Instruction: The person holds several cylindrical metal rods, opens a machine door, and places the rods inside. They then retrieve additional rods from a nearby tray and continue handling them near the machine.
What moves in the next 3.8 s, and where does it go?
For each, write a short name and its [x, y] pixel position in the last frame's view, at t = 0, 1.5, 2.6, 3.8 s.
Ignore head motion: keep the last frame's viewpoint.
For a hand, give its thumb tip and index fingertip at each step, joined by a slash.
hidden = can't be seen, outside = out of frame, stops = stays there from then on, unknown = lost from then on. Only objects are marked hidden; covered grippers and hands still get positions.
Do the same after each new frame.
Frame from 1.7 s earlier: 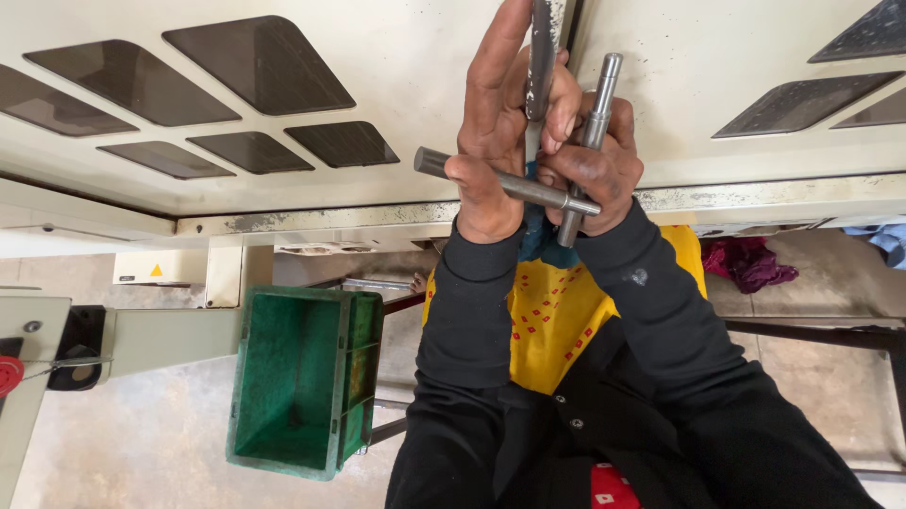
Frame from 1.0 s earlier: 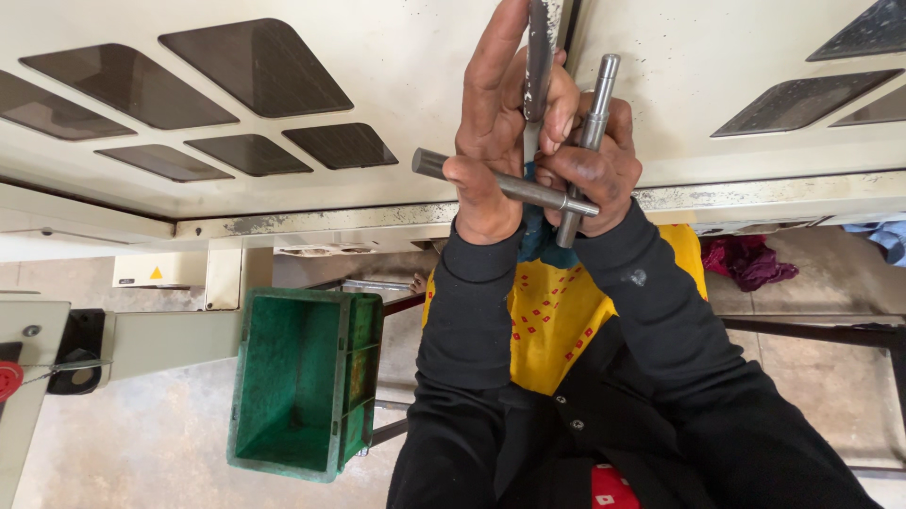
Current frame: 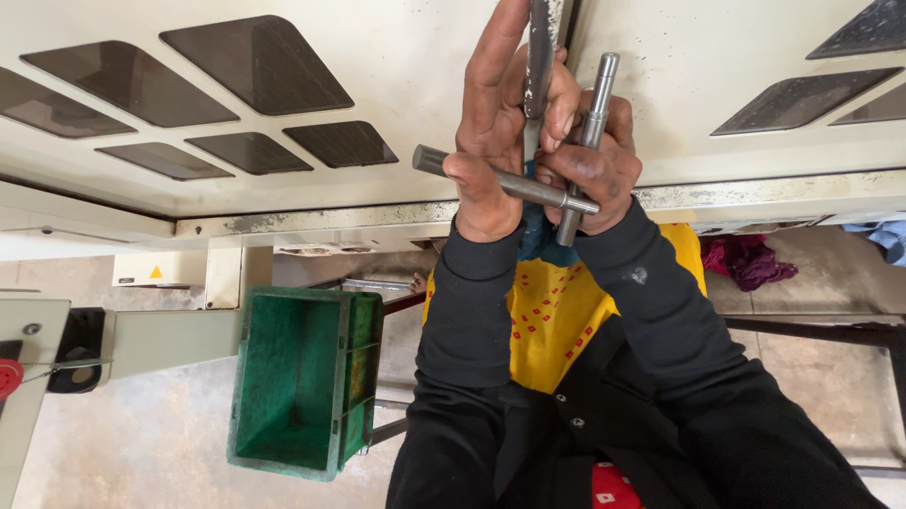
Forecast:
stepped steel rod: [505, 181] [494, 182] [469, 179] [464, 178]
cream sliding machine door with windows: [750, 82] [750, 82] [768, 90] [761, 76]
left hand: [439, 182]/[517, 9] [434, 163]/[528, 4] [403, 174]/[460, 12] [394, 176]/[446, 19]
right hand: [530, 153]/[545, 157] [532, 169]/[545, 167] [552, 152]/[559, 153] [546, 148]/[554, 150]

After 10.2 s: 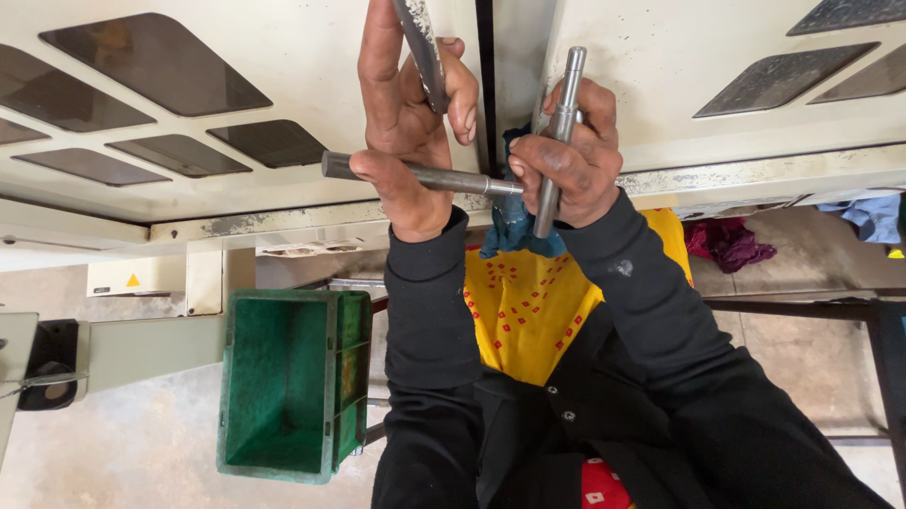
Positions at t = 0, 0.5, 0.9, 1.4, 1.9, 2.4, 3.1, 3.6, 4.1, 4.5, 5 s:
stepped steel rod: [422, 177] [422, 179] [421, 179] [426, 177] [427, 177] [423, 176] [422, 175] [421, 174] [438, 172] [448, 172] [441, 188]
stepped steel rod: [559, 143] [558, 143] [557, 143] [561, 142] [562, 143] [555, 143] [552, 142] [550, 143] [548, 136] [561, 142] [551, 164]
left hand: [346, 174]/[396, 8] [342, 180]/[388, 4] [340, 182]/[384, 4] [344, 177]/[391, 4] [353, 176]/[397, 10] [352, 173]/[398, 12] [355, 171]/[392, 10] [362, 171]/[401, 6] [378, 172]/[405, 7] [384, 165]/[407, 20] [351, 181]/[400, 48]

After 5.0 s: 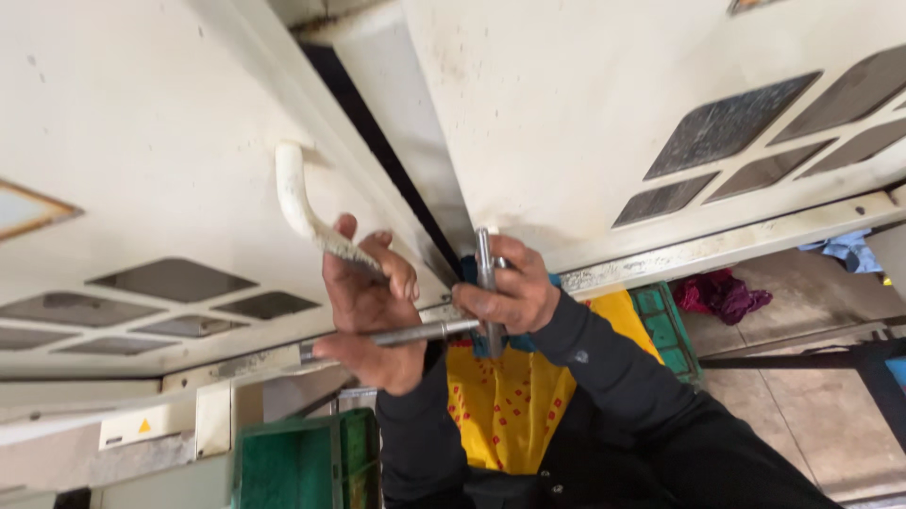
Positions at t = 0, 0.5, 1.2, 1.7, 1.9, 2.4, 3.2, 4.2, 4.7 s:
stepped steel rod: [391, 338] [423, 357] [430, 342] stops
stepped steel rod: [488, 293] [505, 310] [519, 300] [534, 294] [532, 297] [530, 299] [530, 299] [528, 295] [531, 290]
left hand: [310, 349]/[347, 226] [344, 360]/[393, 256] [361, 368]/[387, 228] [377, 361]/[404, 217] [377, 363]/[407, 216] [378, 360]/[410, 217] [384, 372]/[406, 218] [383, 363]/[408, 215] [388, 359]/[418, 209]
right hand: [454, 297]/[459, 293] [477, 307]/[475, 302] [481, 315]/[482, 300] [487, 297]/[497, 295] [488, 295]/[493, 295] [487, 301]/[491, 298] [484, 295]/[490, 300] [485, 295]/[489, 295] [488, 288]/[492, 291]

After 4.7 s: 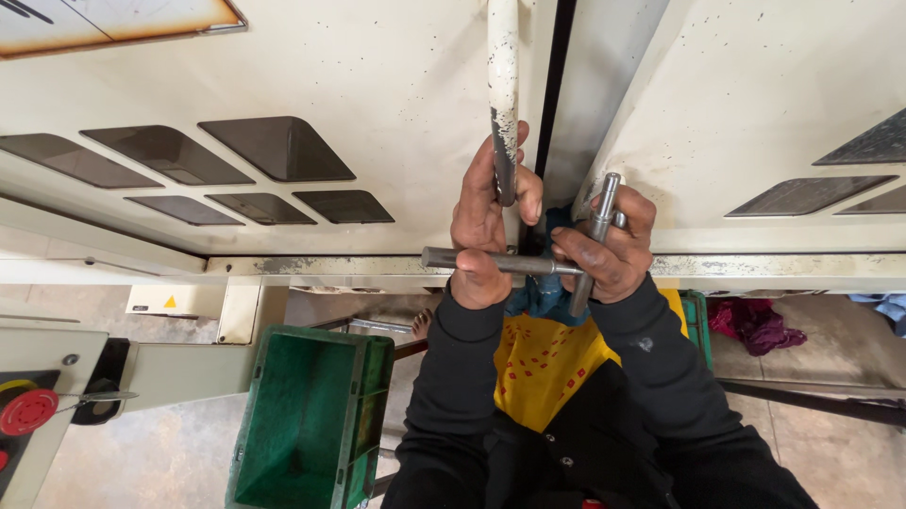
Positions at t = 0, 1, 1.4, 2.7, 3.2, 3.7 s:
stepped steel rod: [503, 263] [501, 266] [494, 267] [212, 203] [126, 210] [346, 206]
stepped steel rod: [595, 245] [604, 242] [605, 243] hidden hidden [536, 276]
cream sliding machine door with worn handle: [293, 170] [293, 170] [293, 170] [130, 125] [99, 168] [120, 139]
cream sliding machine door with windows: [767, 158] [767, 158] [767, 158] [845, 218] hidden hidden
teal cloth rag: [546, 291] [546, 291] [546, 291] [733, 296] [769, 325] [812, 360]
left hand: [456, 266]/[508, 131] [466, 260]/[536, 129] [463, 262]/[523, 136] [144, 173]/[163, 125] [67, 173]/[47, 146] [362, 183]/[360, 180]
right hand: [549, 235]/[555, 236] [568, 229]/[569, 232] [569, 229]/[566, 234] [825, 217]/[840, 215] unknown

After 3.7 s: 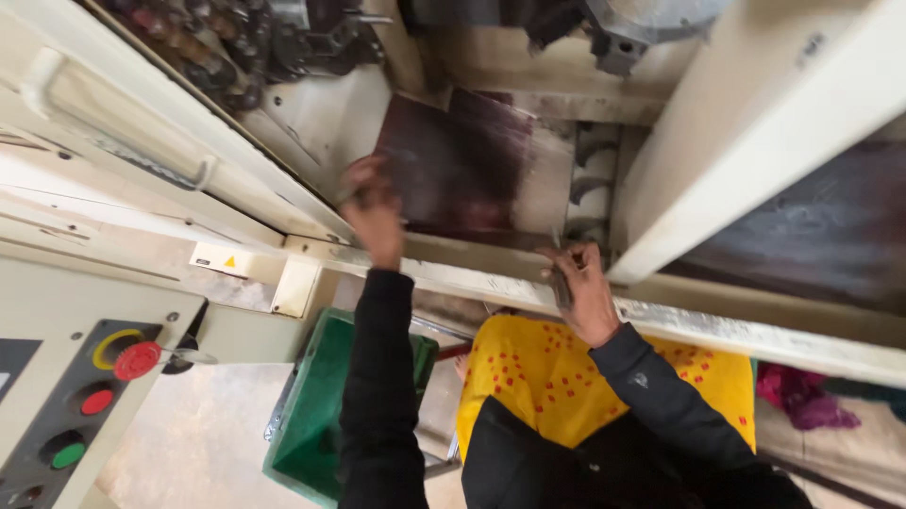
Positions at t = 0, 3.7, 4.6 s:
stepped steel rod: [365, 198] [447, 256] [870, 313]
shiny machined steel rod: [372, 18] [408, 237] [853, 225]
left hand: [381, 175]/[380, 172] [446, 256]/[441, 233] [787, 211]/[791, 229]
right hand: [557, 292]/[549, 261] [427, 53]/[437, 34] [850, 303]/[858, 297]

